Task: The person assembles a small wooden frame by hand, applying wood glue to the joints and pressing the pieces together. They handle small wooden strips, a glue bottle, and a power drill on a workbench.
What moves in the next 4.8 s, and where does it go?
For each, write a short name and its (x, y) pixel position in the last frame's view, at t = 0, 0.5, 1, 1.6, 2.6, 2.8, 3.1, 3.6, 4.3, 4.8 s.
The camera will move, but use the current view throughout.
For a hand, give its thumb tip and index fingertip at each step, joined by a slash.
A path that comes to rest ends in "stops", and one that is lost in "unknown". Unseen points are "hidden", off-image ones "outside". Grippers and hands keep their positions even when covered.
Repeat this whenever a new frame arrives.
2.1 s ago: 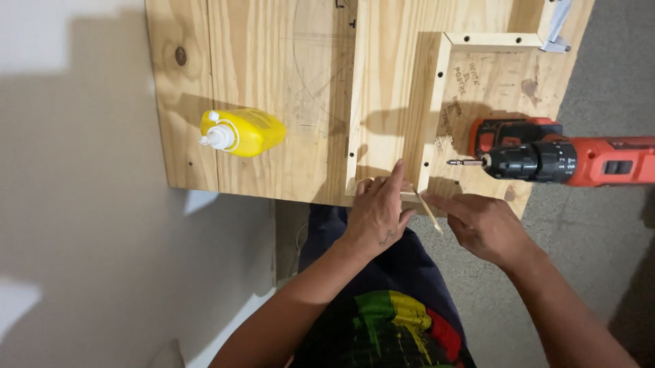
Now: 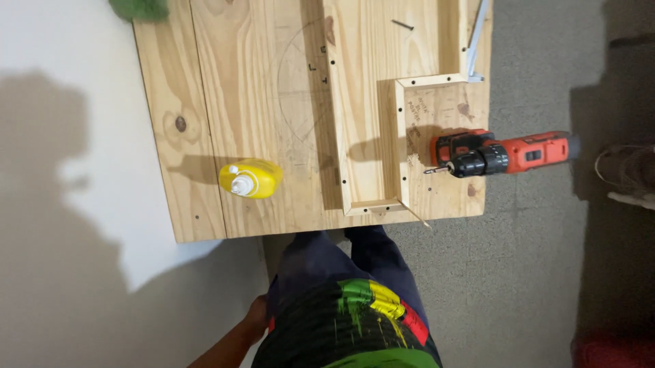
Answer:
left hand: (276, 300)/(282, 307) (284, 290)/(285, 278) (284, 260)/(285, 270) (386, 244)/(391, 223) (409, 205)/(408, 196) stops

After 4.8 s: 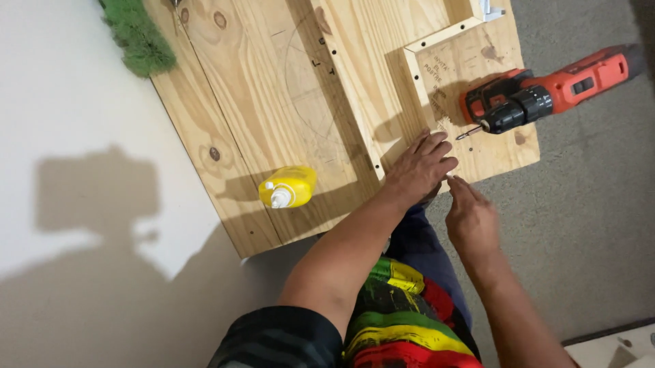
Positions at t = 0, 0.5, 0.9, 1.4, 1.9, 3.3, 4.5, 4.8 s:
thin wooden strip: (450, 179) (448, 171) (432, 187) (479, 231) (453, 244) (408, 195) stops
left hand: (450, 175)/(445, 168) (454, 169)/(448, 167) (450, 170)/(451, 167) (435, 184)/(447, 167) (440, 182)/(450, 161) (463, 183)/(456, 165) (452, 185)/(447, 172) (453, 185)/(448, 172)
right hand: (452, 192)/(446, 181) (455, 190)/(449, 180) (444, 211)/(441, 188) (482, 236)/(486, 221) (477, 256)/(477, 239) (472, 206)/(475, 174) (465, 203)/(483, 178) (468, 205)/(486, 180)

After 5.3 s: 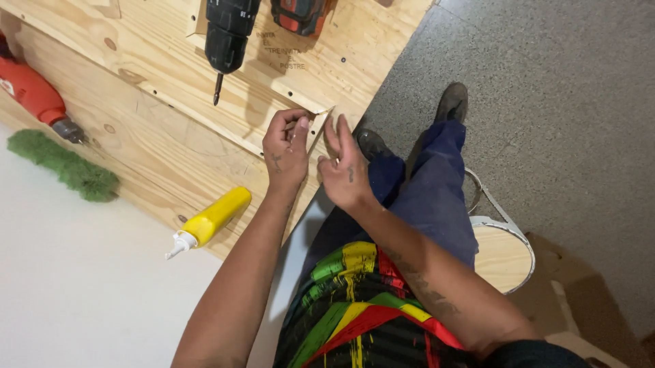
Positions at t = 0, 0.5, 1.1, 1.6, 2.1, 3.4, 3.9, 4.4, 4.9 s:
thin wooden strip: (336, 162) (349, 144) hidden hidden hidden (267, 155) (265, 152) hidden hidden
left hand: (304, 117)/(306, 111) (288, 120)/(289, 109) (283, 130)/(287, 115) (316, 171)/(276, 150) (309, 152)/(266, 140) (275, 175)/(283, 167) (272, 143)/(262, 129) (295, 149)/(291, 126) (300, 129)/(300, 118)
right hand: (323, 160)/(345, 114) (330, 148)/(352, 94) (313, 134)/(331, 74) (301, 132)/(315, 72) (311, 116)/(321, 69) (352, 111)/(351, 98) (314, 3)/outside (303, 7)/outside outside

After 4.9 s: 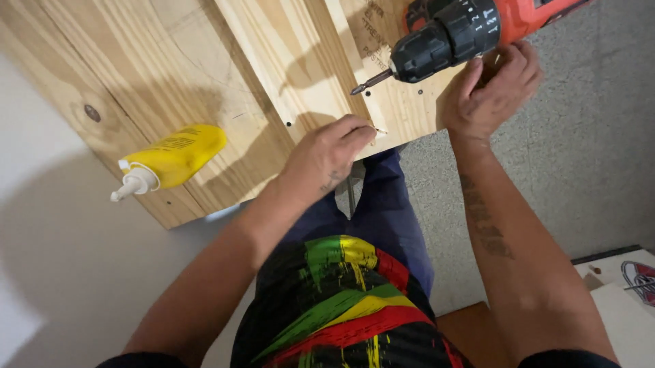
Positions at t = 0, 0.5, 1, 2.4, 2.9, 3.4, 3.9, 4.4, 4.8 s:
thin wooden strip: hidden hidden hidden (409, 291) (491, 280) (512, 263) (526, 251) (483, 248) (514, 274)
left hand: (360, 141)/(374, 135) (345, 143)/(357, 137) (351, 137)/(369, 131) (398, 277)/(398, 272) (484, 284)/(496, 281) (586, 292)/(613, 298) (437, 204)/(436, 172) (374, 214)/(394, 204) (335, 246)/(353, 232)
right hand: (484, 60)/(493, 54) (485, 61)/(491, 60) (481, 65)/(496, 55) (427, 277)/(426, 284) unknown

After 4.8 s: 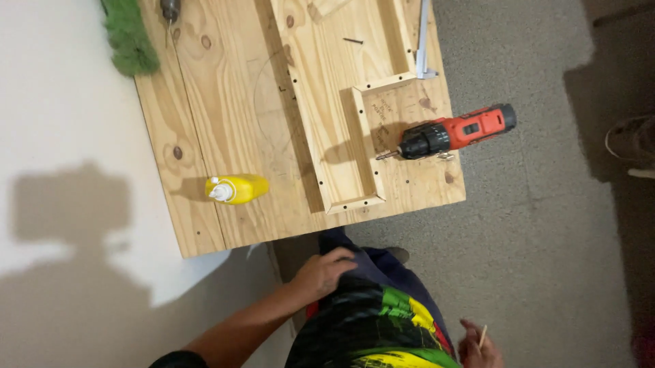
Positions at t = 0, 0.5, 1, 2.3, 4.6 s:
thin wooden strip: (482, 337) (418, 299) (473, 315) (567, 356) hidden
left hand: (343, 274)/(358, 266) (400, 266)/(409, 234) (369, 277)/(403, 231) outside/(586, 273) (368, 268)/(377, 255)
right hand: (469, 327)/(460, 323) (402, 289)/(395, 273) (460, 299)/(436, 305) (577, 337)/(549, 276) (465, 315)/(460, 307)

